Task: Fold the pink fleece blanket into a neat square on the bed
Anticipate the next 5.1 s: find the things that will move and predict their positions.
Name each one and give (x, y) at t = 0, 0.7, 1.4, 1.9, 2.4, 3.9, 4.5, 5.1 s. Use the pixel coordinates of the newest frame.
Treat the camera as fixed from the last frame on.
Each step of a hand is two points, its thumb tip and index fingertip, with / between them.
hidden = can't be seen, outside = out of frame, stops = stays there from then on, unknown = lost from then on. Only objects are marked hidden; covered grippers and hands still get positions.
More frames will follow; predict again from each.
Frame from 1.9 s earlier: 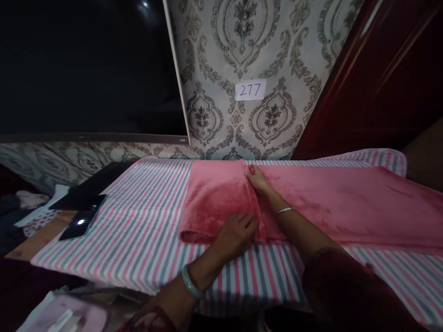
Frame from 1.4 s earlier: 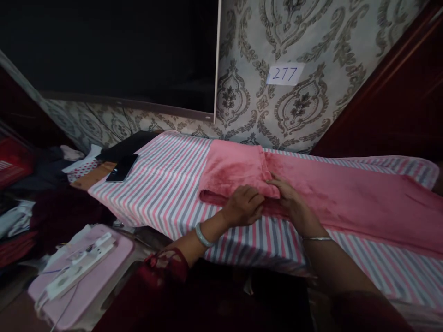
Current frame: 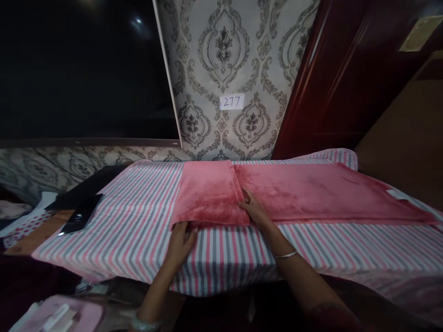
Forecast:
pink fleece blanket: (255, 191) (247, 186) (232, 175) (227, 174) (219, 190) (216, 197) (216, 196) (220, 199)
left hand: (195, 228)/(195, 224) (175, 222)/(176, 209) (173, 235)/(175, 221) (159, 224)/(165, 227) (182, 214)/(181, 214) unknown
right hand: (237, 203)/(239, 187) (215, 176)/(212, 170) (185, 166)/(190, 167) (187, 168)/(191, 168) (198, 171)/(197, 171) (254, 181)/(253, 172) (338, 207)/(336, 202) (253, 194)/(251, 181)

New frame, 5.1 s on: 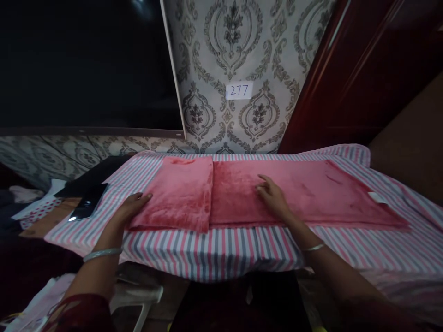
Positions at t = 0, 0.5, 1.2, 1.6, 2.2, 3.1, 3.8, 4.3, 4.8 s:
left hand: (151, 194)/(144, 196) (158, 177)/(155, 175) (181, 167)/(177, 163) (183, 166)/(177, 162) (178, 184)/(176, 176) (174, 196)/(172, 184) stops
right hand: (258, 188)/(256, 175) (207, 179)/(208, 169) (194, 171)/(202, 164) (195, 171)/(203, 163) (187, 190)/(194, 177) (212, 206)/(210, 195) (202, 215)/(208, 203) (206, 225)/(210, 195) (204, 223)/(196, 212)

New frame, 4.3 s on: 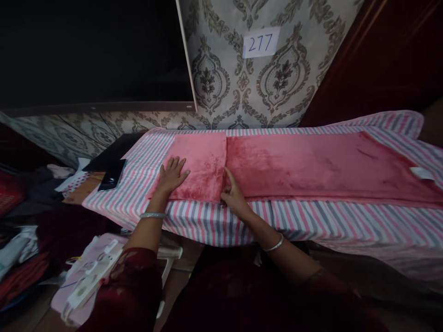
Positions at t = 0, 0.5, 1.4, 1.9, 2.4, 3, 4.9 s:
pink fleece blanket: (237, 167) (237, 166) (237, 165) (235, 167) (236, 160) stops
left hand: (187, 171)/(184, 160) (185, 169)/(183, 159) (216, 142)/(213, 135) (220, 143)/(219, 137) unknown
right hand: (220, 197)/(223, 170) (218, 196)/(209, 185) (216, 197)/(208, 189) (216, 200)/(207, 189) (219, 198)/(210, 187) (438, 189)/(434, 178) (367, 122)/(364, 118)

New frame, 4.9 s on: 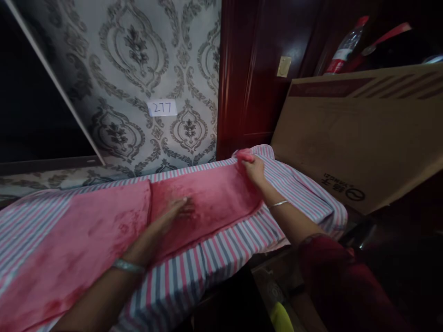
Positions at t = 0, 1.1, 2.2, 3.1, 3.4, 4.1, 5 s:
pink fleece blanket: (165, 212) (160, 221) (162, 222) (159, 220) (160, 217) (172, 209) (168, 199)
left hand: (190, 200)/(193, 200) (175, 189)/(170, 178) (177, 201)/(169, 189) (172, 201)/(168, 184) (200, 170)/(203, 171) (210, 165)/(208, 166) (210, 166)/(209, 168)
right hand: (244, 163)/(242, 160) (191, 233)/(178, 229) (216, 223)/(213, 210) (244, 216)/(239, 202) (244, 217)/(241, 205) (250, 214)/(245, 208) (246, 211)/(244, 205)

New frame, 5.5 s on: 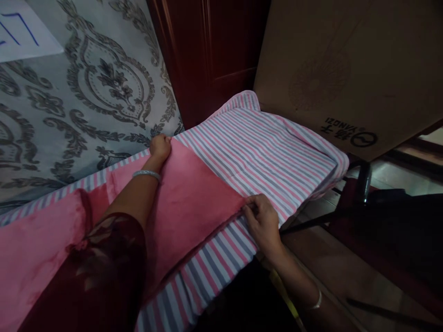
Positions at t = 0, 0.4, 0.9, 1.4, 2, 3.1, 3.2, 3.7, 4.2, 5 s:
pink fleece blanket: (114, 217) (110, 213) (107, 218) (108, 224) (113, 246) (101, 258) (100, 261) (99, 264) (96, 263) (84, 275)
left hand: (169, 139)/(169, 142) (169, 142)/(169, 146) (175, 138)/(175, 144) (171, 142)/(170, 148) (128, 173)/(128, 178) (162, 268)/(166, 249) (164, 294)/(162, 269) (145, 273)/(149, 265) (145, 276)/(152, 258) (119, 263)/(133, 247)
right hand: (245, 204)/(243, 207) (246, 208)/(244, 212) (244, 207)/(241, 211) (243, 208)/(241, 211) (242, 211)/(243, 212) (245, 211)/(246, 211) (245, 211)/(246, 211) (245, 212)/(247, 212) (241, 214)/(243, 198) (240, 199)/(232, 194)

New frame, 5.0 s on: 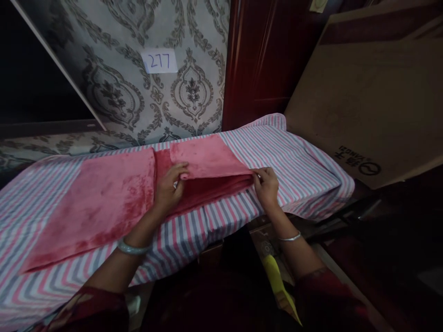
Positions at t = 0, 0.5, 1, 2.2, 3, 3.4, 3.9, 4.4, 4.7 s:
left hand: (183, 176)/(189, 174) (184, 197)/(190, 195) (185, 180)/(190, 177) (187, 197)/(191, 192) (190, 200)/(194, 197) (190, 140)/(192, 143) (203, 139)/(200, 142) (198, 138)/(194, 143) (188, 144)/(184, 147)
right hand: (253, 175)/(248, 172) (252, 181)/(250, 176) (252, 179)/(253, 177) (242, 187)/(238, 187) (226, 194)/(221, 195) (226, 196)/(222, 199) (228, 200)/(220, 200) (226, 194)/(218, 197) (224, 194)/(220, 199)

